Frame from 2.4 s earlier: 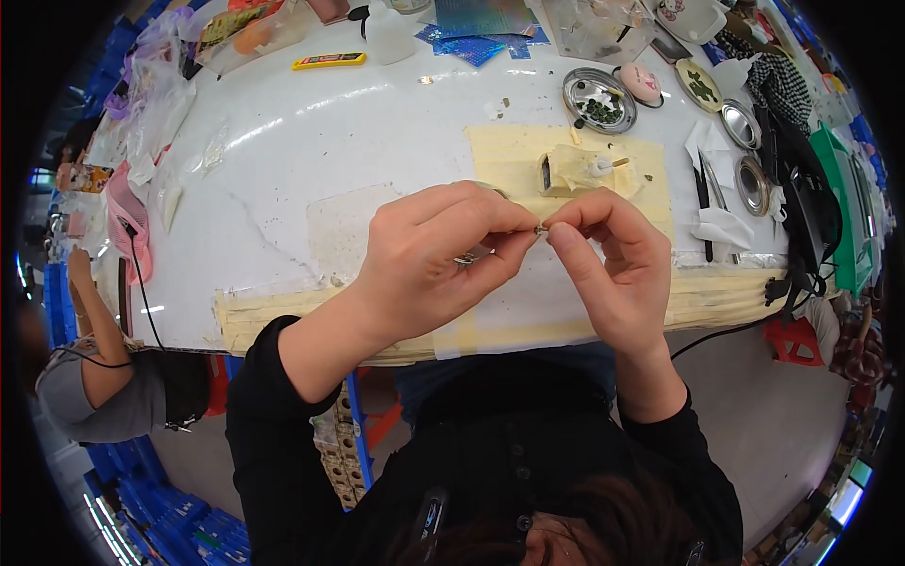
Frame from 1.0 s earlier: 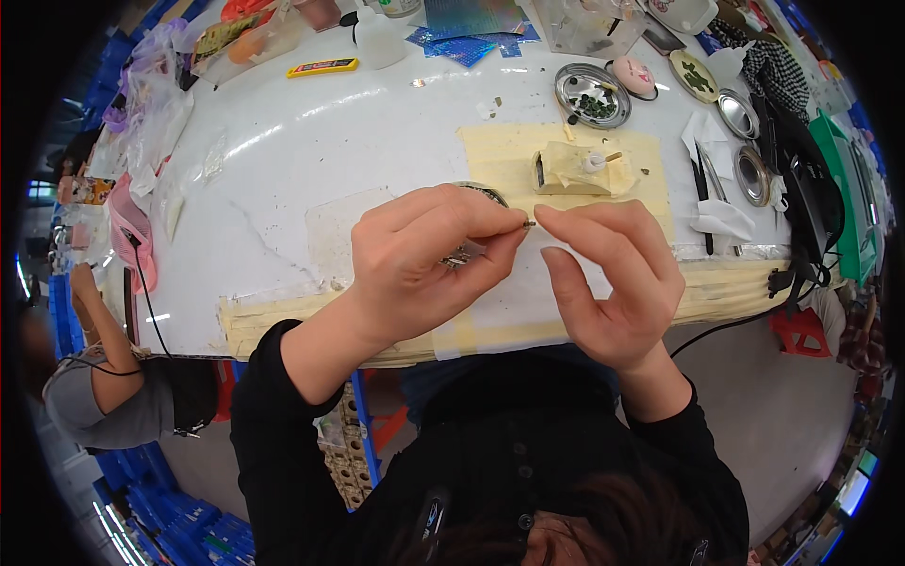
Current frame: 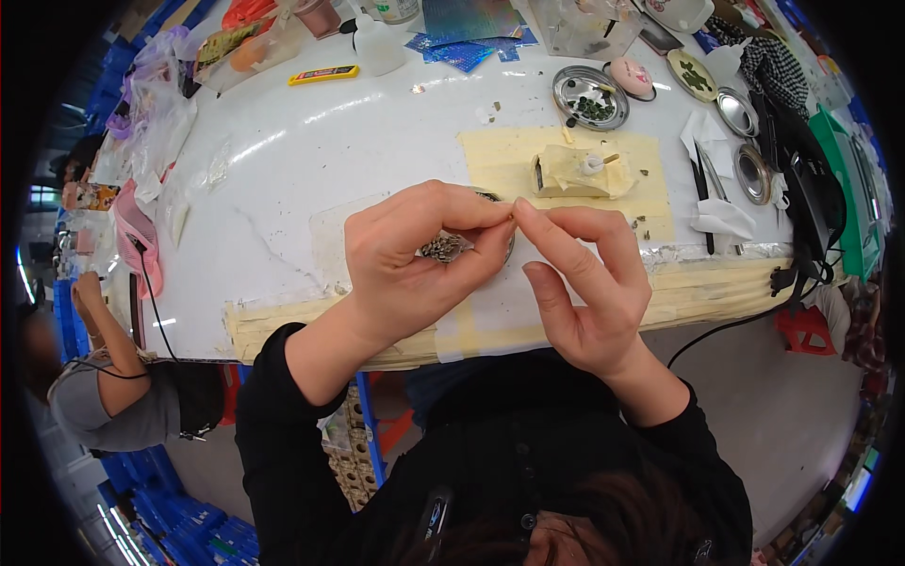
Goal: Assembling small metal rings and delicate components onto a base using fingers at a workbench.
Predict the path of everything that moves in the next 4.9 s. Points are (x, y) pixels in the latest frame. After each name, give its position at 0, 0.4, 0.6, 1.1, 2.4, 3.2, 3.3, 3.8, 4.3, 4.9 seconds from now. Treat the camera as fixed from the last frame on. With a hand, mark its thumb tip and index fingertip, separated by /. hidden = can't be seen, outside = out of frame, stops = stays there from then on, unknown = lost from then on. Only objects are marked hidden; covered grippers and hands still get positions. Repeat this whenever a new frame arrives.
small metal jewelry piece: (512, 215) (519, 215) (519, 218) (521, 226) (528, 224) (536, 234) stops
needle glue applicator with tan handle: (611, 158) (611, 158) (611, 158) (611, 158) (608, 154) (614, 204) (613, 205) (607, 210) (608, 211) (645, 193)
left hand: (499, 226)/(499, 218) (500, 226)/(500, 218) (501, 224)/(501, 215) (496, 232)/(506, 219) (500, 235)/(513, 214) (506, 241)/(527, 222) (506, 240)/(530, 224) unknown
right hand: (532, 259)/(521, 209) (537, 268)/(530, 205) (529, 261)/(526, 209) (561, 233)/(526, 210) (614, 164)/(622, 153) (631, 197)/(616, 191) (630, 197)/(615, 192) (624, 207)/(610, 198) (625, 206)/(610, 198) (651, 191)/(640, 186)

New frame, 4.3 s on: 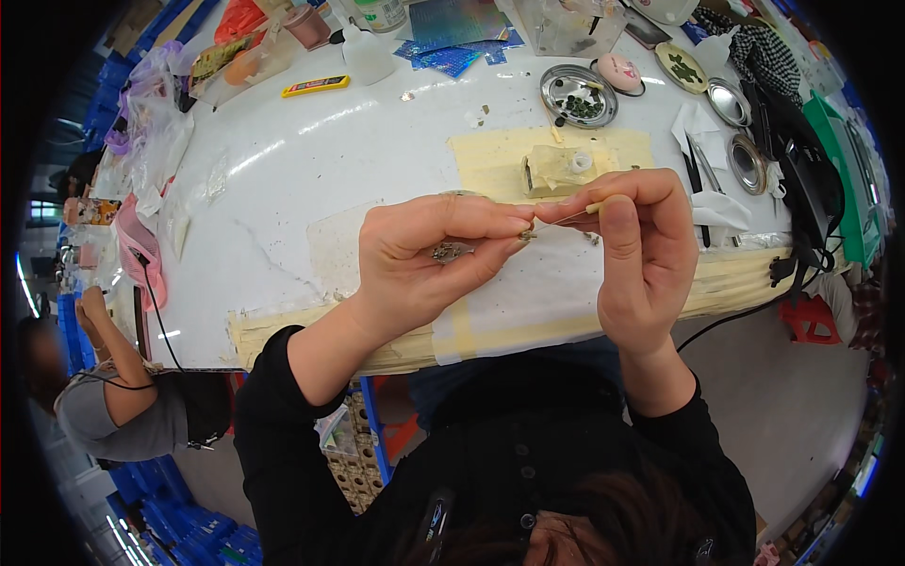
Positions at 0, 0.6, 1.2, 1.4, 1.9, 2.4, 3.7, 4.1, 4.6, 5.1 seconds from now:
small metal jewelry piece: (526, 235) (523, 232) (514, 223) (511, 221) (516, 225) (522, 239) (520, 230) (518, 230) (517, 228) (522, 234)
needle glue applicator with tan handle: (593, 208) (630, 188) (591, 148) stops
left hand: (497, 243)/(516, 224) (496, 242)/(511, 222) (492, 229)/(501, 209) (494, 225)/(500, 210) (502, 232)/(510, 215) (507, 241)/(514, 228) (501, 235)/(510, 219) (498, 234)/(509, 220) (502, 230)/(509, 216) (499, 238)/(511, 224)
right hand: (611, 202)/(596, 195) (637, 186)/(626, 181) (531, 248)/(529, 224) (523, 243)/(529, 222) (530, 230)/(535, 222) (531, 231)/(523, 231) (528, 226)/(524, 232) (529, 231)/(538, 229) (524, 232)/(538, 235) (531, 228)/(524, 232)

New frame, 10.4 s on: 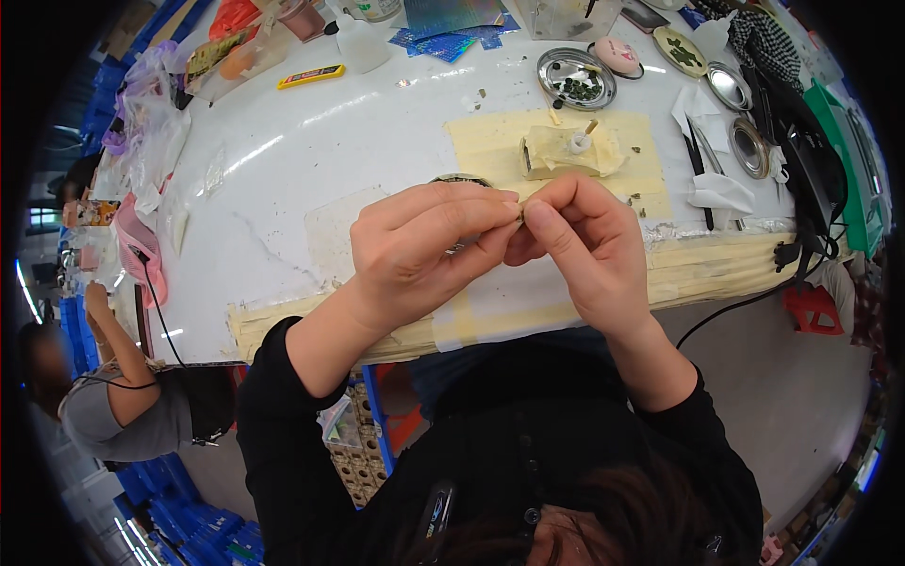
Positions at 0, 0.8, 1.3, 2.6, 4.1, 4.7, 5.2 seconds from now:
right hand: (533, 212)/(521, 217) (532, 213)/(528, 206) (519, 227)/(526, 202) (522, 219)/(529, 208) (524, 223)/(527, 205) (540, 210)/(521, 215) (526, 213)/(533, 207)

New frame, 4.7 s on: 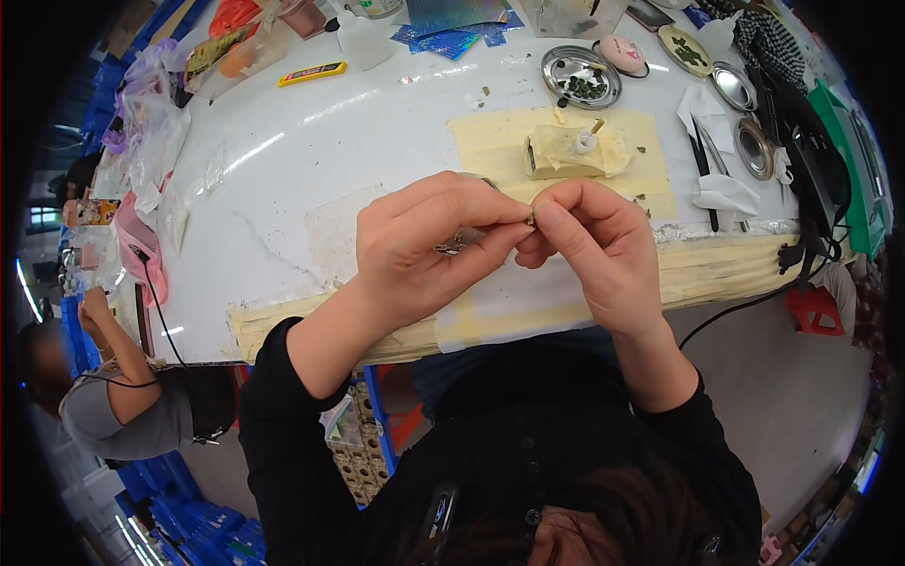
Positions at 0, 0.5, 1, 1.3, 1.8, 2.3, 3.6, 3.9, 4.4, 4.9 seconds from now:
left hand: (514, 224)/(516, 212) (502, 218)/(512, 199) (503, 224)/(517, 204) (504, 223)/(515, 200) (500, 217)/(507, 200) (504, 224)/(513, 206) (505, 226)/(518, 200) (502, 221)/(513, 198) (503, 223)/(511, 205) (496, 219)/(503, 202)
right hand: (545, 211)/(525, 216) (530, 213)/(538, 208) (543, 210)/(532, 213) (540, 209)/(529, 212) (532, 214)/(531, 209) (535, 219)/(529, 215) (546, 212)/(527, 209) (549, 207)/(532, 214) (535, 217)/(530, 217) (538, 223)/(537, 200)

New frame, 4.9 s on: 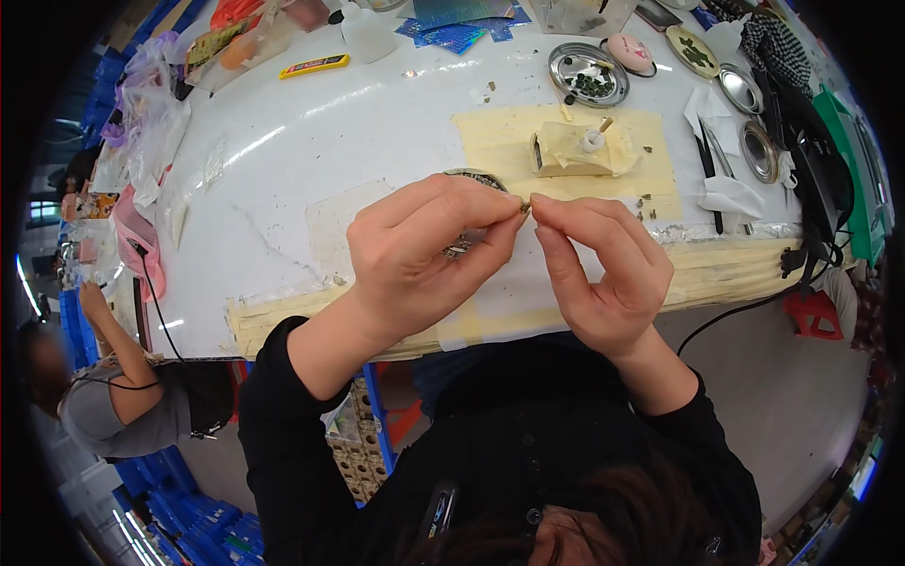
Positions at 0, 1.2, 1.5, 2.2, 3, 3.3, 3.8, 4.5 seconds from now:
left hand: (502, 217)/(510, 200) (501, 219)/(512, 205) (511, 221)/(519, 207) (511, 221)/(520, 205) (507, 223)/(516, 201) (507, 223)/(512, 207) (498, 209)/(504, 190) (505, 208)/(524, 213)
right hand: (545, 221)/(545, 198) (531, 227)/(543, 209) (542, 220)/(544, 216) (541, 219)/(545, 211) (549, 234)/(536, 213) (548, 236)/(535, 216) (552, 224)/(532, 201) (544, 222)/(537, 184)

